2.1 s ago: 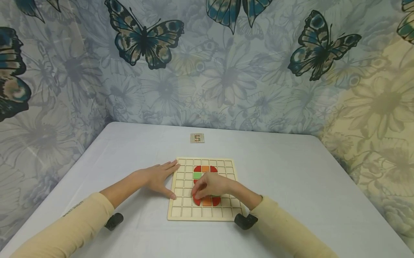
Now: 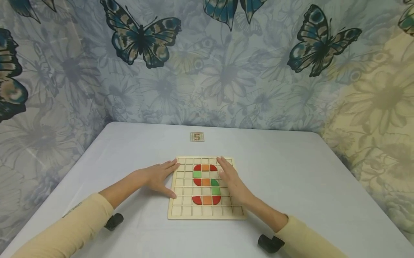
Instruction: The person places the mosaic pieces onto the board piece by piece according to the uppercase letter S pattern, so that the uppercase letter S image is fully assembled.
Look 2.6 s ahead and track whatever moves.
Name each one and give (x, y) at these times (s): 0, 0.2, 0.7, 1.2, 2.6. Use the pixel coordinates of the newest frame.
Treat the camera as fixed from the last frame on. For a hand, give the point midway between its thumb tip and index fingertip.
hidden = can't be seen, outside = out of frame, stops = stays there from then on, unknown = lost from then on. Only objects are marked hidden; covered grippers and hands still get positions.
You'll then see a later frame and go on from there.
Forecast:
left hand: (184, 180) (184, 176) (180, 153) (186, 149) (170, 110)
right hand: (223, 164) (225, 168) (215, 177) (198, 185) (260, 101)

